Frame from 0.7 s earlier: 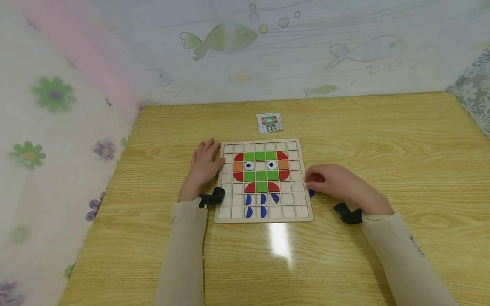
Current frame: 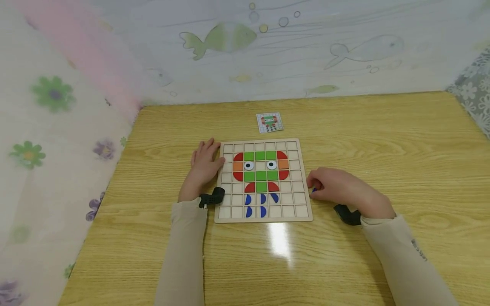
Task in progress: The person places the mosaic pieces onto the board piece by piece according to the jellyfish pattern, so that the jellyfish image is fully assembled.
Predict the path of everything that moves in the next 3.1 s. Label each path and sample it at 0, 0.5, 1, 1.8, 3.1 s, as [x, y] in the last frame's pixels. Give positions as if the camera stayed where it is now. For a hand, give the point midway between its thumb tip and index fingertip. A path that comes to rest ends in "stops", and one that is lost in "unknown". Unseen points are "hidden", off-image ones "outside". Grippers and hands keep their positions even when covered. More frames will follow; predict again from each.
blue semicircle mosaic piece: [314, 190] [315, 182] [316, 181] [307, 179] hidden
right hand: [308, 191] [311, 184] [312, 182] [301, 183] unknown

